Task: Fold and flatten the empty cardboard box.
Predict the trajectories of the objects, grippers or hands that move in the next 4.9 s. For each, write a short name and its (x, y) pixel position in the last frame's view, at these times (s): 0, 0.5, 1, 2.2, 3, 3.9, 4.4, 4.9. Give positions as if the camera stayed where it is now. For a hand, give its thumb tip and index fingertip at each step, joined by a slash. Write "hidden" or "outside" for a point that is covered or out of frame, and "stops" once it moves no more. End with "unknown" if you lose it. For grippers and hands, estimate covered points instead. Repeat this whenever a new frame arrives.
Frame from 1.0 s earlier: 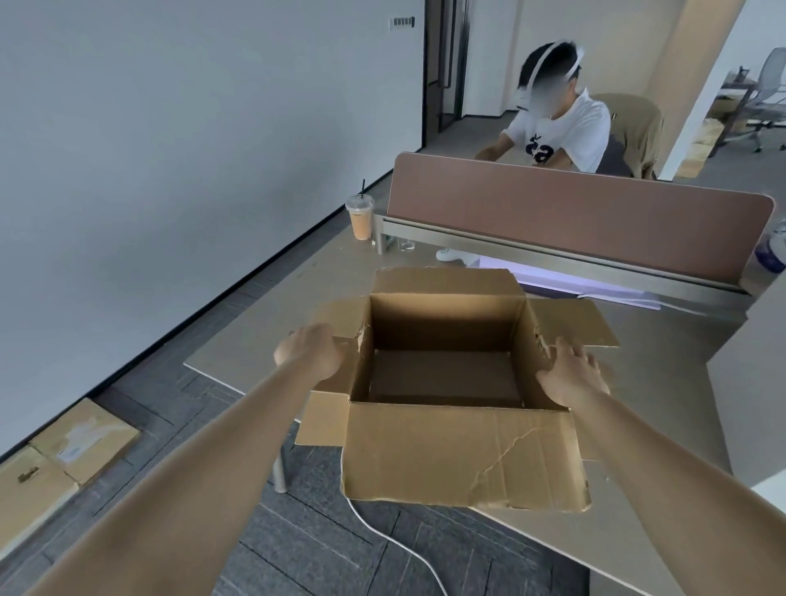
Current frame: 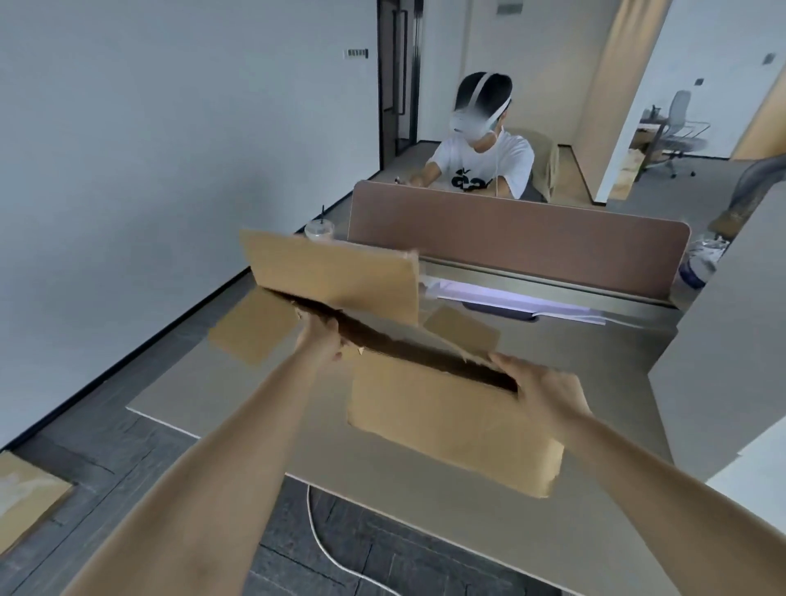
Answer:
brown PICO cardboard box: (405, 350) (393, 396) (417, 396) (420, 389) (468, 453) (220, 395) outside outside
left hand: (330, 321)/(326, 317) (263, 368)/(239, 381) (391, 387)/(385, 362) (405, 460)/(413, 426) (355, 434)/(316, 416) (29, 457)/outside outside outside
right hand: (518, 378)/(488, 347) (501, 450)/(467, 409) (526, 422)/(547, 429) (500, 459)/(506, 459) (612, 526)/(622, 529) (377, 374)/(387, 357) (86, 370)/(75, 371) outside

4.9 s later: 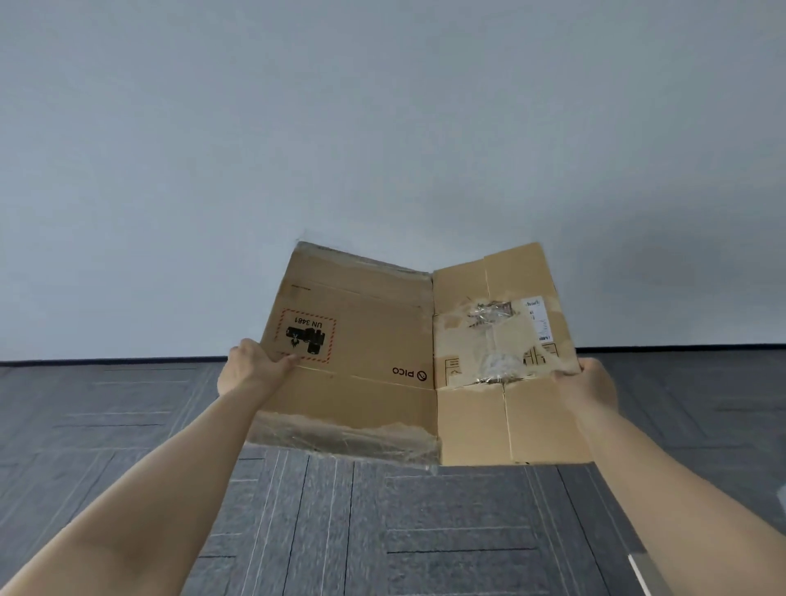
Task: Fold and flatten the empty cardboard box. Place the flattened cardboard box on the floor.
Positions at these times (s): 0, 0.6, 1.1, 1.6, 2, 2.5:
brown PICO cardboard box: (424, 358) (409, 255) (392, 306) (389, 380) (390, 386) (393, 391)
left hand: (299, 357)/(256, 361) (319, 262)/(291, 264) (331, 324)/(318, 318) (340, 389)/(331, 383) (338, 398)/(332, 394) (341, 402)/(334, 399)
right hand: (561, 374)/(558, 374) (486, 274)/(500, 253) (445, 328)/(456, 317) (432, 394)/(440, 385) (433, 406)/(445, 398) (437, 408)/(448, 401)

